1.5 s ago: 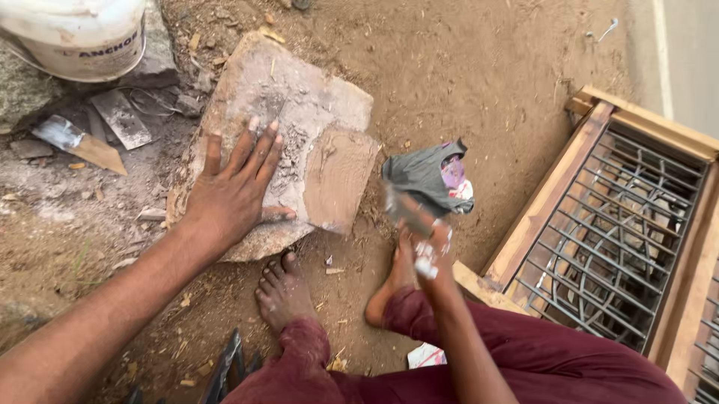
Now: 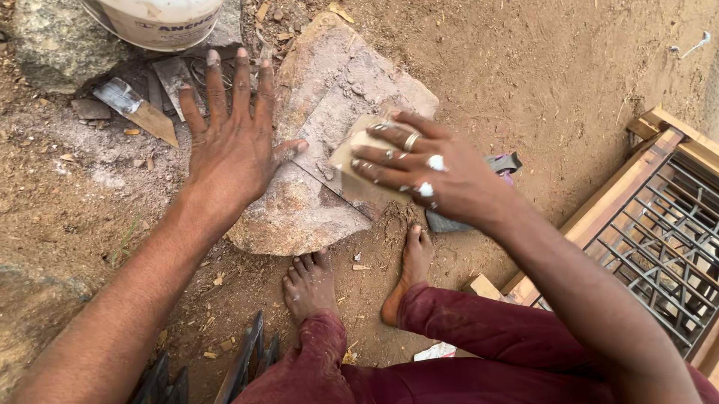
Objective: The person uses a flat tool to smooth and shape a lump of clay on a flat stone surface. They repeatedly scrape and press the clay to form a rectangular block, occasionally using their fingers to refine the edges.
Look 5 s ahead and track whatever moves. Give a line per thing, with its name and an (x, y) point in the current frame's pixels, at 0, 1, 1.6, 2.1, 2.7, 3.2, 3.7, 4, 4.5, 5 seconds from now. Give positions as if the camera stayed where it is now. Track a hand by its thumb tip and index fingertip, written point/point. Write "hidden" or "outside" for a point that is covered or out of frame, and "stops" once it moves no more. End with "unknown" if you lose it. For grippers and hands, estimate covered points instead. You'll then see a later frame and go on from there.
flat rectangular scraper: (362, 157) (425, 154) (389, 145) (380, 226) (383, 179) (449, 204) (396, 220) (454, 167) (407, 172) (441, 146)
lump of brown clay: (380, 189) (371, 163) (373, 173) (388, 157) (393, 140) (392, 158) (386, 152) (383, 154) (388, 153) (384, 160)
left hand: (305, 151)/(261, 62) (321, 151)/(288, 74) (293, 136)/(345, 107) (325, 187)/(330, 115) (324, 206)/(334, 112) (318, 206)/(328, 118) (317, 231)/(331, 125) (322, 221)/(327, 122) (292, 162)/(330, 115) (323, 200)/(326, 125)
right hand: (399, 177)/(354, 167) (441, 167)/(416, 135) (403, 173)/(379, 130) (402, 257)/(372, 215) (394, 218)/(370, 171) (453, 198)/(446, 189) (401, 218)/(403, 209) (459, 162)/(464, 163) (418, 185)/(400, 169) (438, 153)/(434, 140)

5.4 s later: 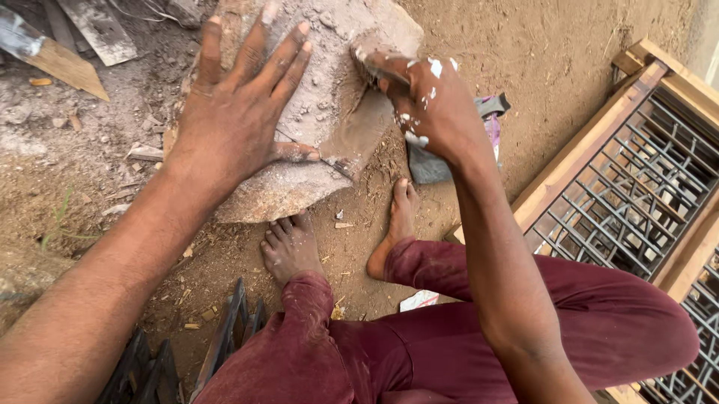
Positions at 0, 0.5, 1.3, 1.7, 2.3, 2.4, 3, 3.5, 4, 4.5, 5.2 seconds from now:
flat rectangular scraper: (380, 70) (372, 160) (379, 110) (382, 173) (393, 189) (421, 166) (365, 204) (368, 164) (375, 164) outside outside
square metal mixing plate: (337, 110) (337, 110) (337, 110) (337, 110) (337, 110) (337, 110) (337, 110) (337, 110) (362, 116) outside outside
lump of brown clay: (366, 110) (363, 117) (367, 131) (360, 120) (367, 125) (368, 129) (369, 114) (380, 109) (387, 102) outside outside
left hand: (307, 158)/(306, 44) (285, 168)/(297, 70) (297, 161)/(319, 64) (295, 173)/(303, 53) (304, 171)/(317, 49) (278, 135)/(309, 55) (287, 159)/(306, 44) (292, 159)/(306, 55) (308, 74)/outside (300, 96)/(276, 108) (296, 105)/(280, 95)
right hand: (387, 84)/(378, 63) (395, 171)/(363, 151) (402, 127)/(376, 93) (407, 192)/(384, 163) (412, 196)/(392, 171) (431, 182)/(415, 156) (376, 229)/(360, 193) (362, 195)/(389, 154) (388, 145)/(384, 133) outside outside

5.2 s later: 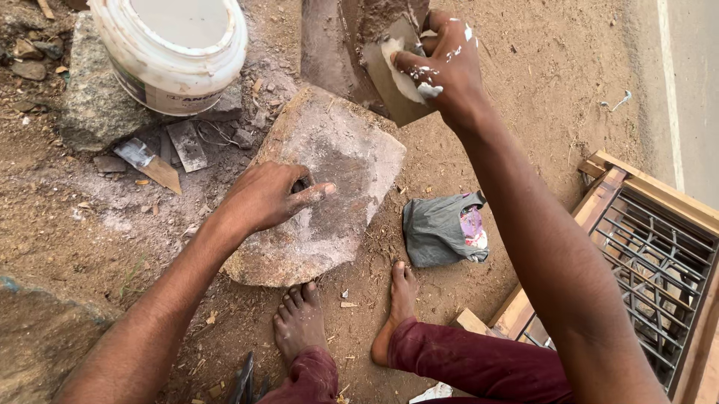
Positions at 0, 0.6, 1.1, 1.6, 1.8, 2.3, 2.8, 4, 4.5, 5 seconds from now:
flat rectangular scraper: (400, 72) (417, 94) (399, 196) (369, 194) (356, 194) (364, 194) (383, 123) (356, 192) (350, 223) (346, 134)
square metal mixing plate: (357, 47) (376, 56) (340, 172) (316, 173) (308, 178) stops
lump of brown clay: (384, 20) (404, 27) (375, 145) (356, 149) (343, 150) (343, 158) (335, 167) (335, 164) (335, 163) (331, 172)
left hand: (314, 201)/(303, 195) (317, 197)/(310, 183) (251, 101)/(264, 96) (268, 135)/(247, 86) (291, 137)/(274, 96) (294, 142)/(280, 96) (284, 132)/(251, 88) (277, 160)/(275, 103) (274, 154)/(277, 103) (276, 158)/(272, 108)
right hand: (397, 52)/(408, 29) (417, 75)/(429, 57) (400, 182)/(393, 161) (390, 238)/(378, 198) (396, 215)/(364, 206) (386, 205)/(362, 188) (386, 126)/(395, 135) (378, 193)/(352, 189) (370, 246)/(345, 216) (374, 133)/(338, 127)

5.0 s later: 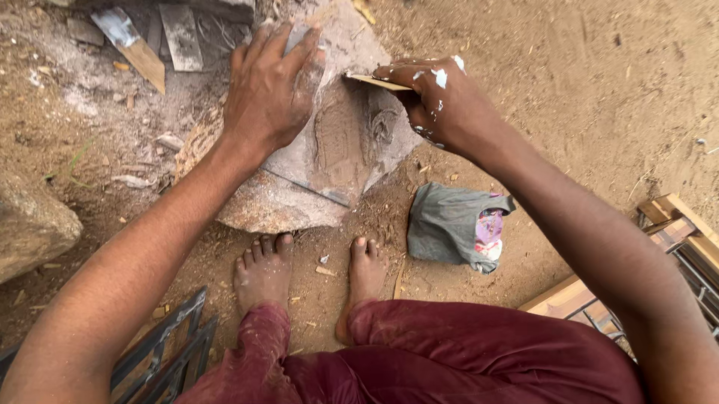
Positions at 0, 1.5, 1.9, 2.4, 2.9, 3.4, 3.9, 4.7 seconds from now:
flat rectangular scraper: (377, 82) (388, 98) (349, 107) (336, 189) (352, 158) (340, 143) (363, 211) (391, 90)
lump of brown clay: (351, 129) (351, 135) (344, 131) (352, 125) (357, 115) (348, 126) (350, 126) (361, 139)
left hand: (297, 96)/(307, 34) (289, 90)/(305, 39) (296, 84)/(301, 53) (309, 78)/(304, 48) (317, 82)/(309, 39) (305, 89)/(303, 38) (303, 97)/(316, 26) (314, 95)/(319, 43)
right hand: (412, 92)/(370, 70) (409, 108)/(393, 102) (386, 121)/(356, 108) (372, 196)/(337, 178) (386, 172)/(346, 146) (377, 168)/(339, 133) (390, 228)/(360, 196) (419, 117)/(396, 74)

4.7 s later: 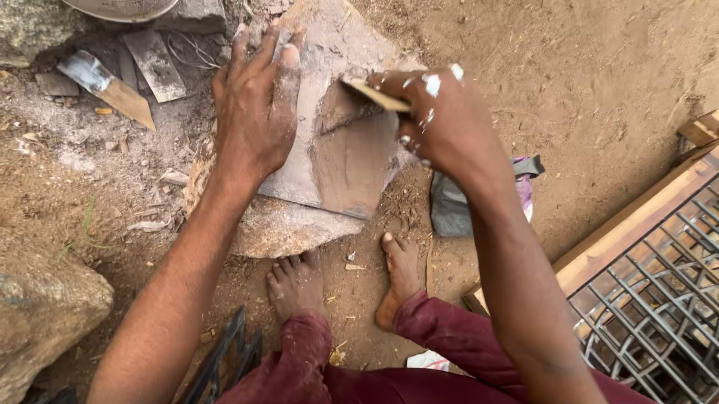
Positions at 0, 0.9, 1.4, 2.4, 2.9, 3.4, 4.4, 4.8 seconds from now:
flat rectangular scraper: (376, 94) (386, 95) (344, 226) (327, 172) (370, 175) (341, 185) (329, 171) (351, 169)
lump of brown clay: (355, 146) (345, 142) (341, 143) (337, 121) (345, 139) (342, 132) (337, 122) (323, 145)
left hand: (298, 107)/(289, 52) (286, 113)/(284, 74) (289, 109)/(285, 57) (291, 102)/(289, 43) (299, 105)/(298, 68) (297, 95)/(298, 61) (306, 76)/(301, 43) (291, 96)/(288, 63)
right hand: (411, 116)/(379, 76) (410, 114)/(394, 95) (370, 233)/(341, 210) (358, 192)/(320, 150) (382, 184)/(365, 166) (365, 199)/(333, 171) (351, 184)/(304, 143) (378, 194)/(337, 146)

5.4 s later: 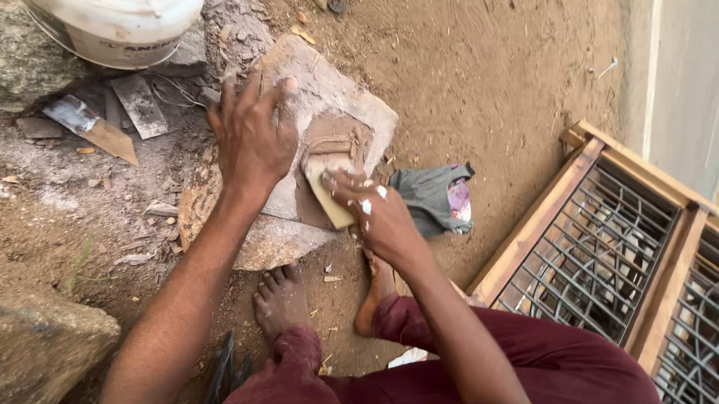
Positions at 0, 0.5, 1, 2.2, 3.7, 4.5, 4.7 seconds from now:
flat rectangular scraper: (330, 191) (351, 195) (336, 222) hidden (334, 237) (365, 121) (373, 125)
lump of brown clay: (335, 153) (337, 163) (339, 154) (354, 179) (330, 150) (329, 159) (325, 160)
left hand: (284, 121)/(276, 92) (286, 125)/(280, 93) (286, 120)/(280, 86) (297, 126)/(291, 92) (287, 113)/(279, 76) (281, 129)/(279, 87) (286, 133)/(285, 86)
right hand: (352, 199)/(313, 169) (374, 215)/(346, 179) (345, 239)/(326, 202) (371, 233)/(352, 198) (350, 261)/(326, 223) (392, 143)/(362, 110) (389, 143)/(368, 112)

